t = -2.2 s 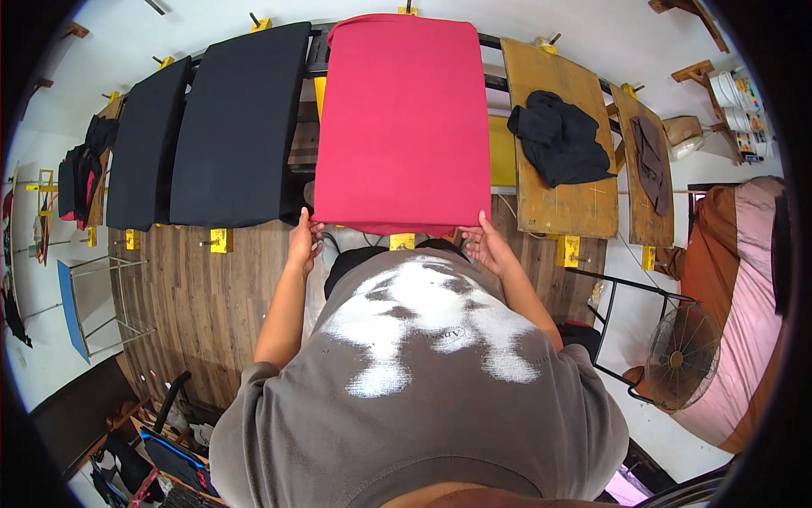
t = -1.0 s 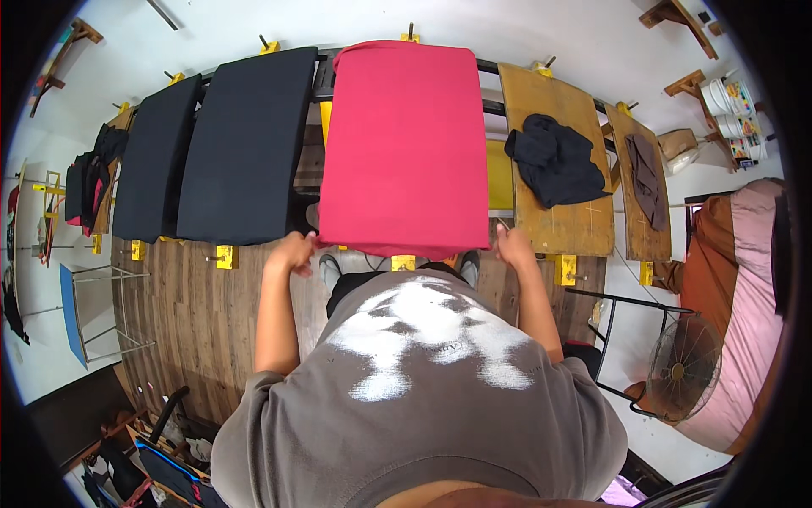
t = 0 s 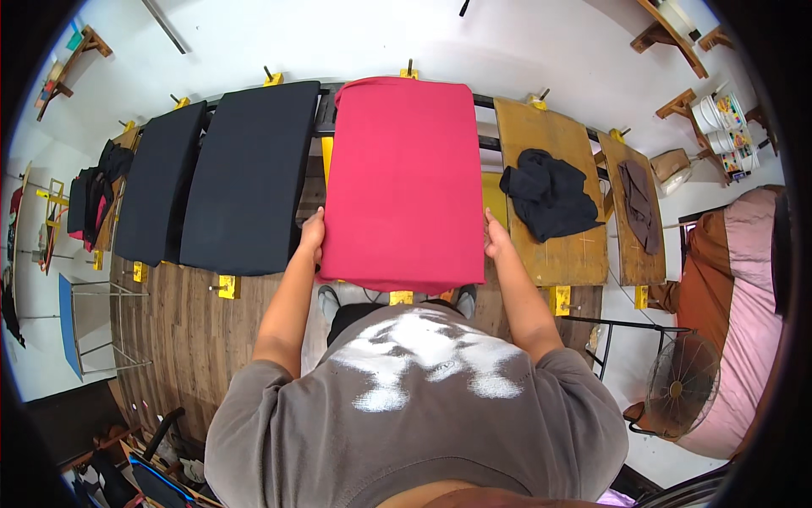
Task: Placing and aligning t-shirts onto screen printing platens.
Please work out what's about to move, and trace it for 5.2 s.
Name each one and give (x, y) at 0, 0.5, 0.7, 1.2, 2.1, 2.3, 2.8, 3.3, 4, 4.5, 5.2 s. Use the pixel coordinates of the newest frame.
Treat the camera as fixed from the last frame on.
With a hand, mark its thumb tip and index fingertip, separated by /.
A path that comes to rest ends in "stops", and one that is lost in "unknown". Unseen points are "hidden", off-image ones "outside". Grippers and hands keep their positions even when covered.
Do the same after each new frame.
left hand: (319, 206)/(334, 212) (324, 189)/(333, 195) (317, 203)/(324, 208) (331, 157)/(342, 164) (339, 140)/(347, 148) (333, 141)/(337, 153) (360, 98)/(346, 89) (356, 86)/(354, 86) (372, 108)/(356, 89) (356, 110)/(342, 97) (346, 238)/(326, 214)
right hand: (486, 207)/(474, 213) (484, 192)/(476, 197) (487, 194)/(478, 199) (481, 162)/(473, 167) (485, 148)/(477, 154) (481, 143)/(475, 151) (454, 101)/(471, 94) (470, 98)/(479, 100) (449, 111)/(468, 96) (470, 123)/(483, 111) (465, 210)/(486, 187)

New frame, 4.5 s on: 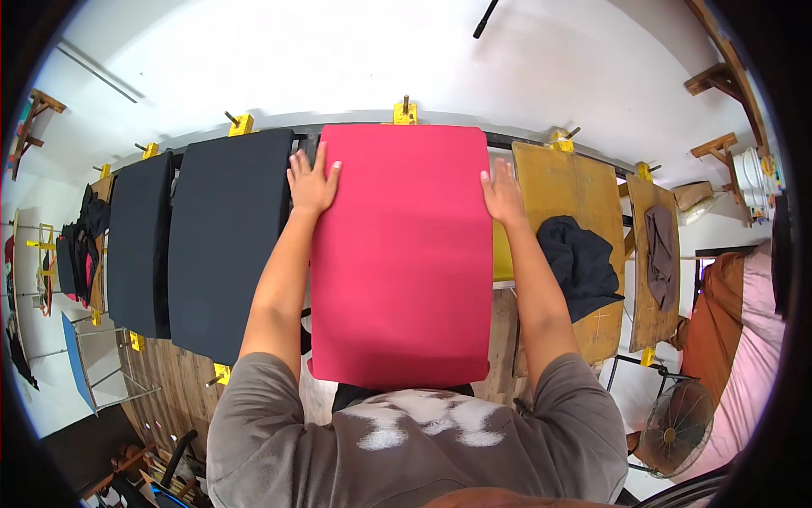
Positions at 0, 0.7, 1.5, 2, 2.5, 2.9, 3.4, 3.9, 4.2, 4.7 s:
red t-shirt: (402, 246) (403, 262) (404, 278) (402, 272) (414, 268) stops
black t-shirt: (577, 264) (577, 264) (577, 264) (577, 264) (577, 264) (563, 267) (664, 355) (658, 410) (666, 368) (663, 353)
left hand: (337, 165)/(319, 146) (336, 334)/(312, 309) (348, 367)/(330, 343) (332, 368)/(318, 351) (308, 410)/(301, 403) (375, 391)/(369, 394) (509, 445)/(512, 426) (564, 452)/(564, 427) (577, 386)/(585, 373) (604, 364)/(601, 373)
right hand: (479, 177)/(496, 157) (469, 297)/(496, 269) (465, 363)/(488, 336) (465, 366)/(488, 337) (559, 311)/(577, 299) (561, 265)/(562, 263) (689, 360)/(684, 338) (705, 401)/(710, 379) (712, 358)/(711, 338) (701, 308)/(694, 302)

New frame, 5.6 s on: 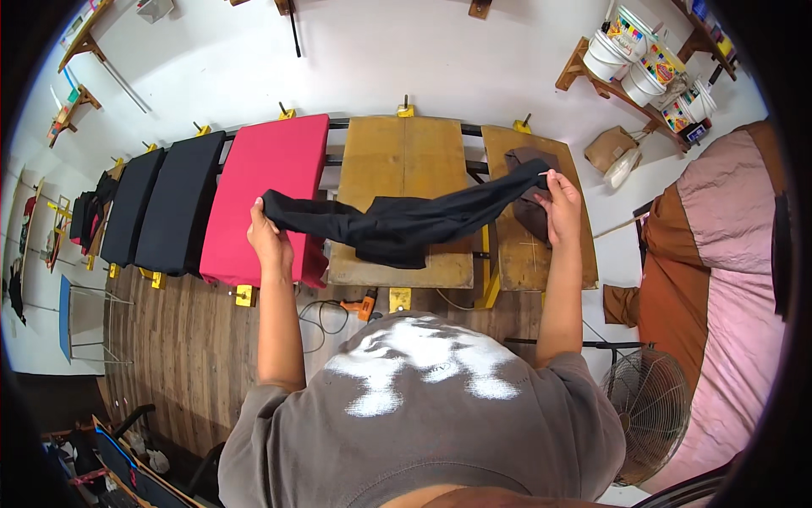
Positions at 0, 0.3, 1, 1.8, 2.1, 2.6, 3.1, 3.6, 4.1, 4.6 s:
black t-shirt: (403, 225) (380, 197) (345, 172) (392, 213) (391, 212) (386, 223) (392, 225) stops
left hand: (255, 200)/(264, 219) (148, 228)/(165, 216) (92, 205)/(100, 189) (360, 286)/(357, 264) (349, 288)/(351, 279) (347, 302)/(355, 296) (351, 276)/(355, 270) (333, 255)/(315, 241) (340, 309)/(328, 313) (341, 271)/(326, 279)
right hand: (552, 172)/(544, 174) (659, 244)/(649, 230) (675, 161)/(662, 143) (416, 288)/(421, 276) (434, 281)/(438, 276) (453, 297)/(452, 291) (452, 284)/(456, 286) (469, 272)/(483, 277) (464, 328)/(479, 334) (457, 262)/(494, 262)

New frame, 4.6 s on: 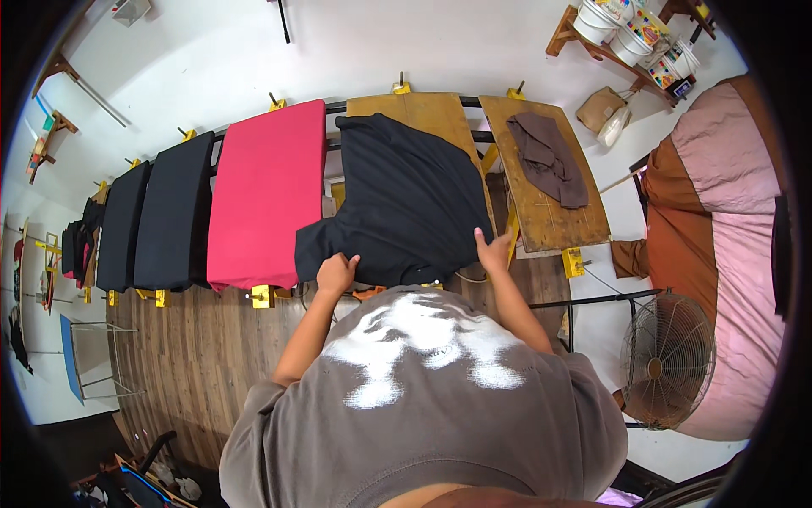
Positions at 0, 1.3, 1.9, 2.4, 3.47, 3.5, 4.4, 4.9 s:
black t-shirt: (409, 206) (410, 225) (417, 235) (410, 241) (409, 253) (409, 252) (425, 275) (538, 315)
left hand: (361, 255)/(345, 267) (367, 274)/(349, 282) (359, 288)/(351, 290) (366, 274)/(359, 273) (353, 259)/(344, 273) (351, 261)/(340, 275) (259, 293)/(315, 280) (451, 342)/(463, 323)
right hand: (477, 231)/(512, 227) (471, 257)/(482, 261) (484, 291)/(489, 287) (478, 296)/(483, 300) (482, 260)/(490, 268) (483, 263)/(494, 270) (610, 232)/(591, 234) (667, 289)/(641, 278)

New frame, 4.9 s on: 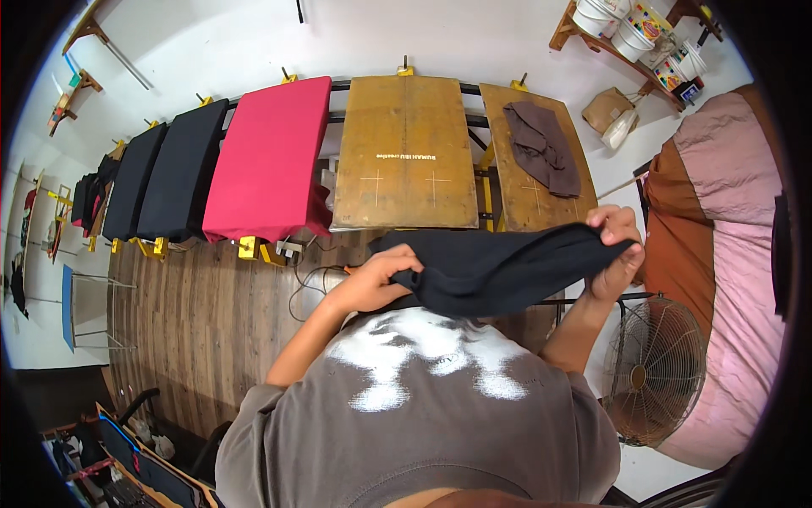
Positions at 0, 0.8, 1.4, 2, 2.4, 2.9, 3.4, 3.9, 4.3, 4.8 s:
black t-shirt: (488, 269) (527, 464) (511, 407) (424, 339) (340, 388) (370, 358) (362, 299) (380, 253) (389, 252) (387, 240)
left hand: (405, 295)/(419, 277) outside (358, 428)/(321, 398) (361, 401)/(355, 383) (225, 507)/(239, 485) (283, 320)/(274, 354) (293, 289)/(282, 271) (335, 256)/(333, 218) (334, 247)/(330, 231) (355, 225)/(347, 238)
right hand: (635, 251)/(606, 240) (714, 431)/(715, 447) (669, 447)/(651, 440) (497, 354)/(497, 350) (425, 375)/(421, 368) (450, 322)/(451, 328) (416, 328)/(439, 317) (442, 271)/(446, 266) (460, 261)/(470, 259) (474, 229)/(493, 235)

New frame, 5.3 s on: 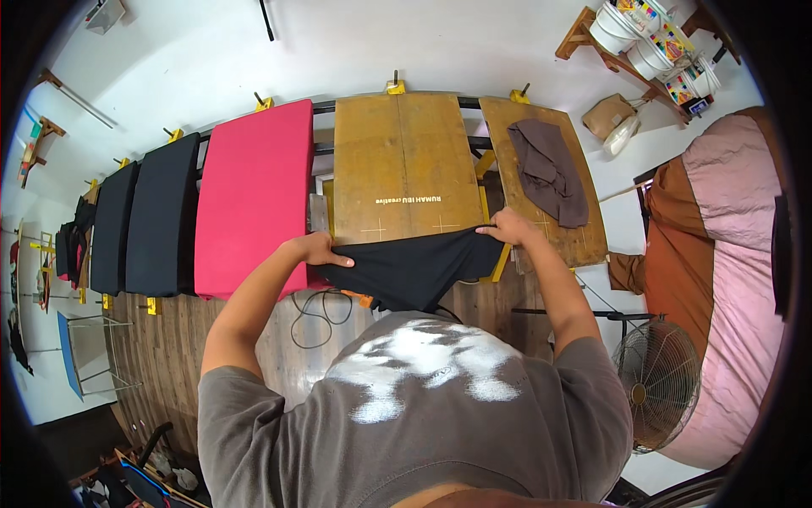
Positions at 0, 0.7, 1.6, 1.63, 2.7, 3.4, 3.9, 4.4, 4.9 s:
black t-shirt: (412, 267) (405, 211) (405, 186) (402, 185) (404, 196) stops
left hand: (354, 267)/(341, 255) (345, 143)/(325, 152) (335, 95)/(322, 100) (333, 96)/(322, 100) (319, 284)/(317, 294) (371, 287)/(360, 279) (374, 252)/(366, 255) (381, 244)/(363, 256) (339, 250)/(332, 252)
right hand: (480, 230)/(503, 230) (463, 138)/(484, 135) (451, 91)/(464, 86) (450, 93)/(462, 87) (510, 255)/(515, 269) (444, 285)/(453, 277) (437, 248)/(440, 251) (430, 239)/(446, 251) (481, 235)/(488, 234)

